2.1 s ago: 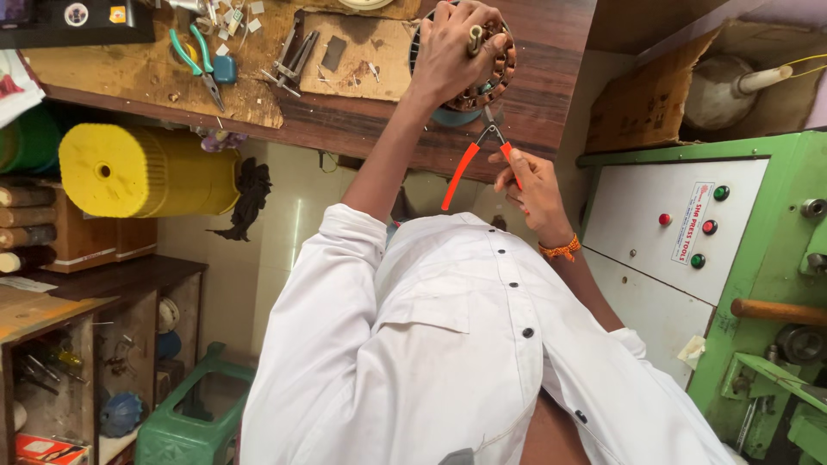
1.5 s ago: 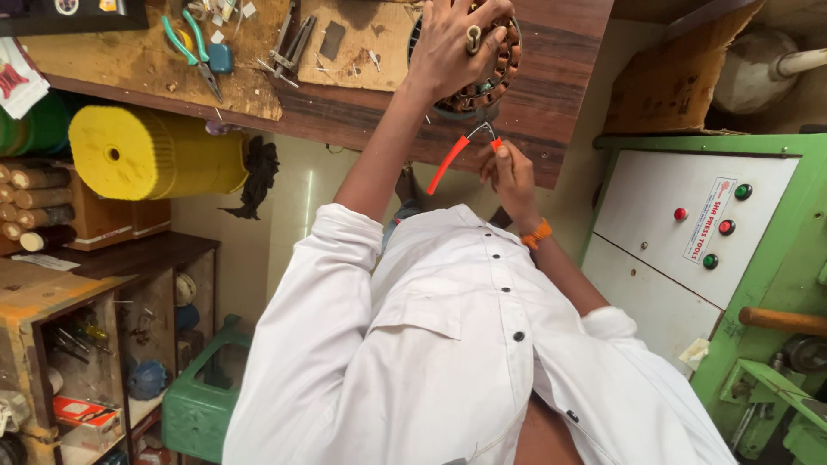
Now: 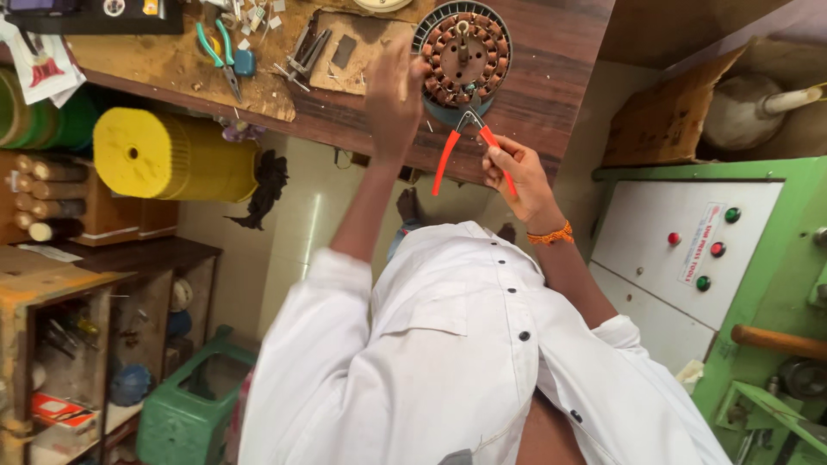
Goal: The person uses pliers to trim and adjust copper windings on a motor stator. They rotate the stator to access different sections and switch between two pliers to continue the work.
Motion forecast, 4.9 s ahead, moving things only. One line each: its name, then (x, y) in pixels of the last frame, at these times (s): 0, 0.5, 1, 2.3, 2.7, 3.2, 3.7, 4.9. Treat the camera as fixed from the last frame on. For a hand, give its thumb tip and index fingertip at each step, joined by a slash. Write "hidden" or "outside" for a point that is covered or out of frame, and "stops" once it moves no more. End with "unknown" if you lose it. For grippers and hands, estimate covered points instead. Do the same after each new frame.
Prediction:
red-handled cutting pliers: (468, 132) (467, 130) (470, 130) (537, 120) (493, 131) (487, 131) (475, 133) (475, 128)
copper-wound motor stator with shaft: (463, 59) (463, 59) (472, 45) (466, 50) (466, 50) (468, 50) (470, 57) (461, 50)
left hand: (420, 63)/(405, 41) (444, 167)/(423, 175) (499, 16)/(491, 6) (490, 132)/(493, 118) (461, 41)/outside (492, 27)/(493, 6) (488, 33)/(498, 18) (449, 183)/(449, 188)
right hand: (494, 150)/(482, 143) (468, 139)/(431, 152) (471, 141)/(449, 157) (550, 131)/(545, 115) (514, 139)/(502, 129) (508, 138)/(494, 132) (489, 129)/(482, 135) (487, 136)/(481, 132)

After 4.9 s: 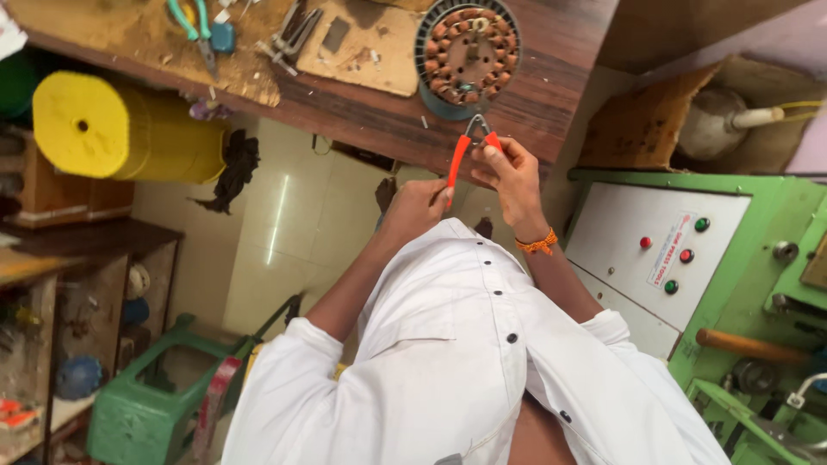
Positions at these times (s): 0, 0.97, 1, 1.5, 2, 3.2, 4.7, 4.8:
red-handled cutting pliers: (477, 137) (479, 133) (480, 133) (486, 130) (491, 147) (484, 129) (492, 124) (490, 123)
copper-wound motor stator with shaft: (470, 56) (479, 43) (479, 43) (482, 39) (482, 40) (475, 42) (481, 50) (481, 50)
left hand: (447, 190)/(445, 194) (515, 10)/(502, 10) (514, 10)/(502, 12) (518, 5)/(502, 7) (505, 6)/outside (494, 37)/outside (498, 28)/(505, 6) (502, 26)/(509, 4)
right hand: (490, 146)/(483, 141) (481, 138)/(458, 156) (482, 139)/(460, 157) (477, 140)/(464, 159) (505, 160)/(496, 159) (503, 137)/(487, 141) (517, 129)/(506, 128) (508, 127)/(501, 124)

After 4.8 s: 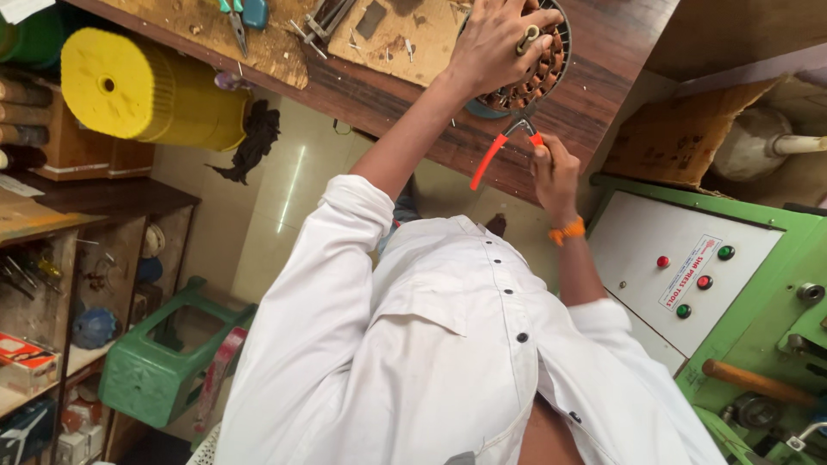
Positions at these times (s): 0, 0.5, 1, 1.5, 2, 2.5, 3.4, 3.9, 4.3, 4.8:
red-handled cutting pliers: (518, 136) (503, 135) (502, 134) (500, 137) (494, 132) (495, 133) (512, 144) (541, 154) (530, 151) (510, 147)
copper-wound motor stator with shaft: (519, 61) (513, 59) (510, 57) (510, 57) (512, 53) (512, 46) (516, 45) (517, 36) (513, 49) (510, 58)
left hand: (545, 39)/(555, 17) (548, 50)/(556, 31) (452, 157)/(447, 158) (450, 190)/(442, 190) (548, 32)/(536, 3) (545, 32)/(531, 13) (542, 33)/(532, 10) (542, 21)/outside (541, 36)/(531, 9) (535, 40)/(527, 16)
right hand: (537, 142)/(529, 137) (524, 148)/(512, 152) (522, 158)/(508, 149) (508, 147)/(462, 155) (504, 137)/(462, 148) (493, 133)/(473, 161) (507, 165)/(498, 142) (551, 172)/(556, 150) (536, 171)/(540, 147) (528, 161)/(512, 147)

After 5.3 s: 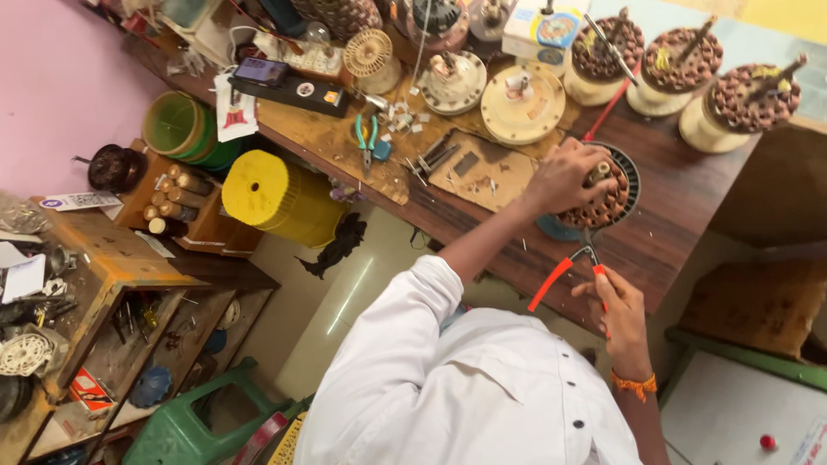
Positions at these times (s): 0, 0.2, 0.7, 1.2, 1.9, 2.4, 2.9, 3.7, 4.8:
red-handled cutting pliers: (583, 264) (585, 260) (580, 252) (582, 250) (580, 245) (581, 246) (585, 244) (587, 245) (579, 250)
left hand: (615, 184)/(610, 163) (615, 181)/(614, 156) (449, 274)/(461, 275) (433, 351)/(458, 349) (466, 320)/(481, 317) (501, 328)/(529, 297) (528, 306)/(549, 293) (541, 305)/(558, 305) (520, 322)/(541, 309)

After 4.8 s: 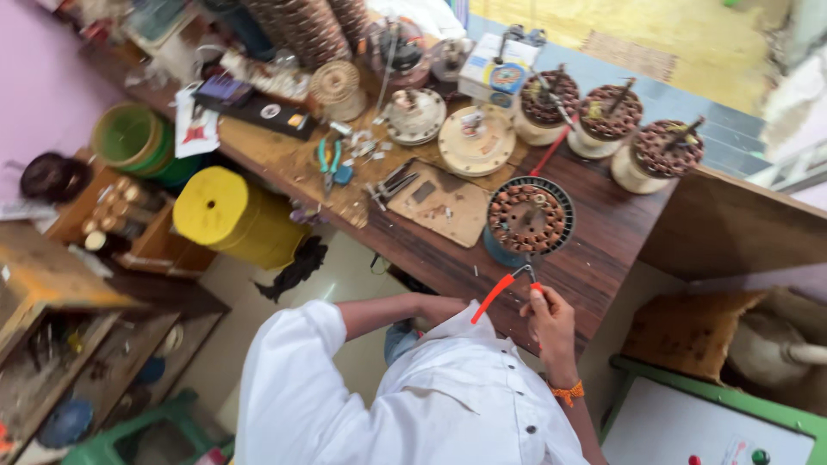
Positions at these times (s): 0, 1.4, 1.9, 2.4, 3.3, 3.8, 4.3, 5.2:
red-handled cutting pliers: (522, 280) (522, 291) (524, 292) (529, 292) (515, 293) (516, 296) (518, 298) (523, 344)
copper-wound motor stator with shaft: (527, 218) (527, 218) (530, 233) stops
left hand: (467, 349)/(487, 337) (443, 268)/(428, 267) (562, 232)/(564, 201) (560, 224)/(561, 209) (564, 239)/(567, 224) (566, 236)/(569, 224) (568, 237)/(568, 225) (562, 234)/(572, 199)
right hand: (536, 293)/(526, 291) (538, 304)/(526, 299) (535, 298)/(525, 295) (552, 309)/(538, 304) (516, 316)/(493, 290) (513, 314)/(494, 303) (515, 318)/(497, 305) (537, 324)/(527, 321)

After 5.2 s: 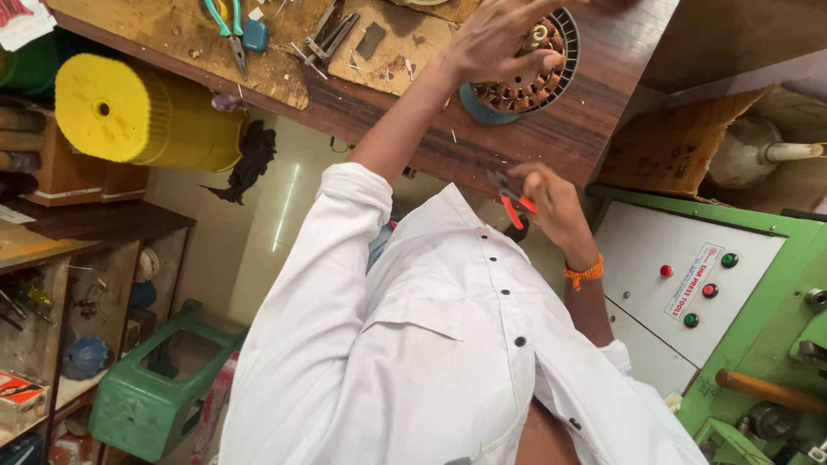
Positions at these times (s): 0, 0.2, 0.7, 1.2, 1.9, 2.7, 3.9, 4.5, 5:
red-handled cutting pliers: (513, 199) (537, 179) (552, 135) (518, 159) (507, 150) (505, 141) (505, 136) (504, 142) (520, 148)
left hand: (554, 57)/(568, 1) (497, 64)/(504, 50) (514, 161)/(518, 175) (485, 91)/(475, 48) (552, 57)/(550, 40) (548, 46)/(557, 30) (480, 81)/(469, 65) (561, 37)/(555, 22) (561, 37)/(558, 15)
right hand: (528, 176)/(515, 173) (544, 174)/(531, 171) (569, 167)/(551, 148) (542, 180)/(532, 165) (531, 171)/(526, 157) (528, 160)/(510, 155) (524, 147)/(468, 156) (505, 154)/(478, 163) (510, 170)/(517, 148)

